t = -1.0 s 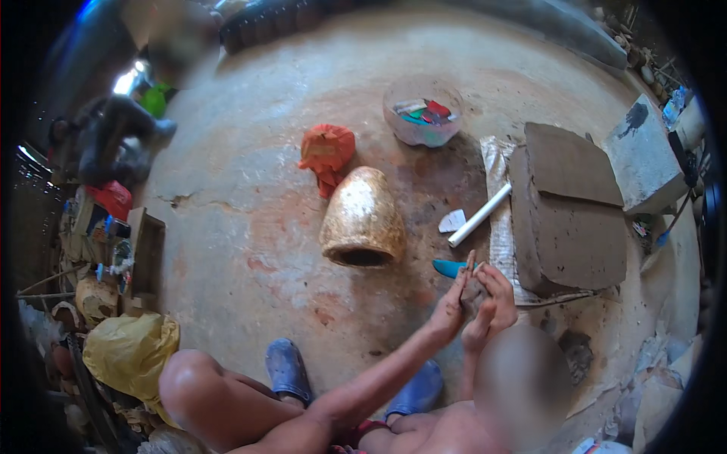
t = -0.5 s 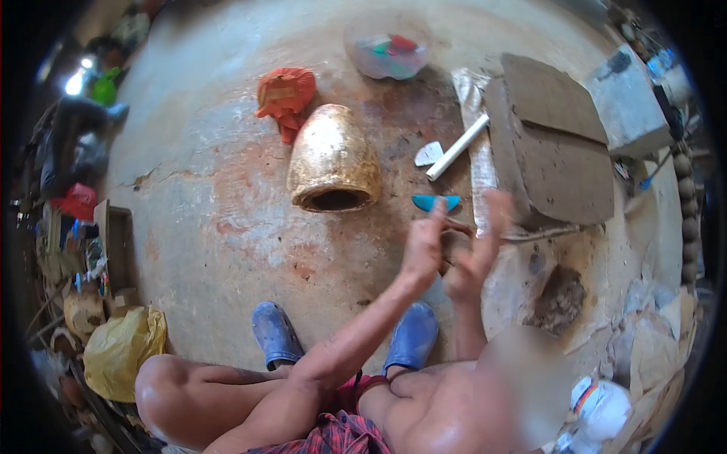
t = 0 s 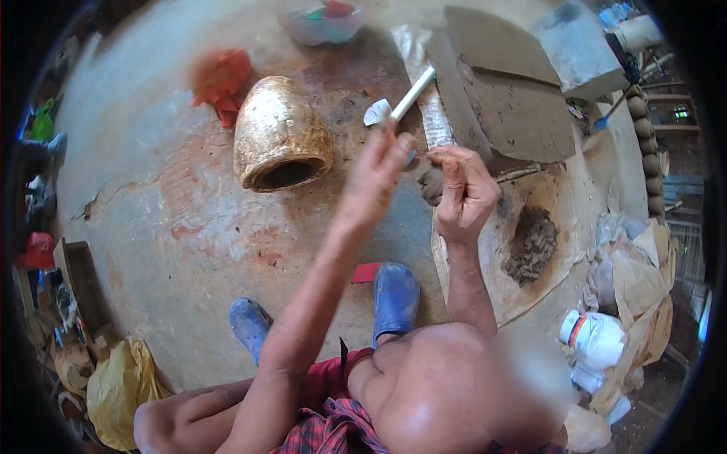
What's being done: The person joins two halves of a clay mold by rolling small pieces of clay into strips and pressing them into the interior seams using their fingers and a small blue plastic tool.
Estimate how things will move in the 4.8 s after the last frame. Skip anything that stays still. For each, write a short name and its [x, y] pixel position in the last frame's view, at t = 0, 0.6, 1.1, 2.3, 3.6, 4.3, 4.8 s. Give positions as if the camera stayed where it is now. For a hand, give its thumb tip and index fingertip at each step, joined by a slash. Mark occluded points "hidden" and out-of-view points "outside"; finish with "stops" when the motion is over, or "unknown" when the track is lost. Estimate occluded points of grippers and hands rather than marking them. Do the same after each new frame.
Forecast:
small lump of gray-brown clay: [434, 186] [411, 214] [409, 218] hidden [406, 215] [429, 220] [406, 220]
left hand: [397, 129]/[395, 112] [233, 130]/[245, 66] [216, 284]/[226, 243] [190, 271]/[196, 235] [209, 287]/[215, 259] [214, 280]/[222, 247] [208, 274]/[215, 243]
right hand: [457, 157]/[444, 158] [392, 206]/[415, 156] [379, 192]/[412, 145] [407, 175]/[432, 152] [416, 146]/[445, 125] [377, 196]/[412, 152] [363, 227]/[382, 171]

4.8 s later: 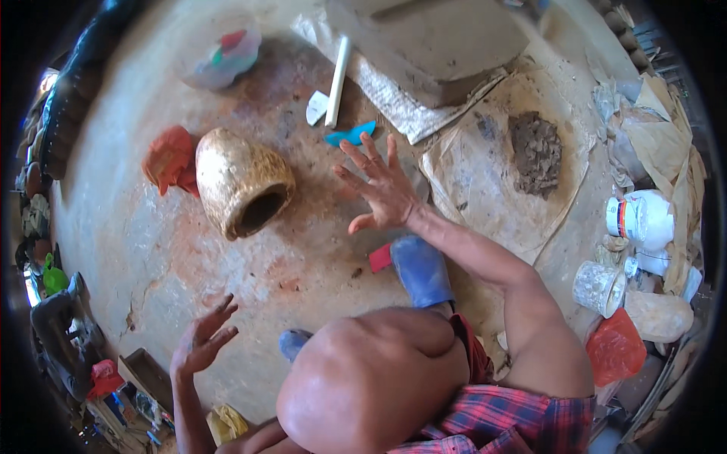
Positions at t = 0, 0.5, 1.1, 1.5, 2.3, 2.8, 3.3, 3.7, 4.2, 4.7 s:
small lump of gray-brown clay: [401, 191] [401, 191] [401, 191] [407, 185] [398, 188] [398, 188] [398, 188] [407, 208] [402, 212] [271, 134]
left hand: [241, 328]/[238, 300] [243, 334]/[239, 307] [244, 337]/[239, 308] [239, 330]/[234, 298] [239, 322]/[239, 298] [238, 321]/[237, 295] [240, 309]/[237, 282] [232, 285]/[224, 250] [237, 250]/[233, 206] [288, 142]/[340, 124]
right hand: [357, 222]/[345, 164] [364, 193]/[358, 136] [347, 133]/[364, 87] [339, 179]/[345, 129] [357, 215]/[357, 157] [378, 162]/[393, 113] [352, 183]/[357, 135] [381, 187]/[383, 164] [403, 175]/[401, 159] [368, 151]/[380, 122]

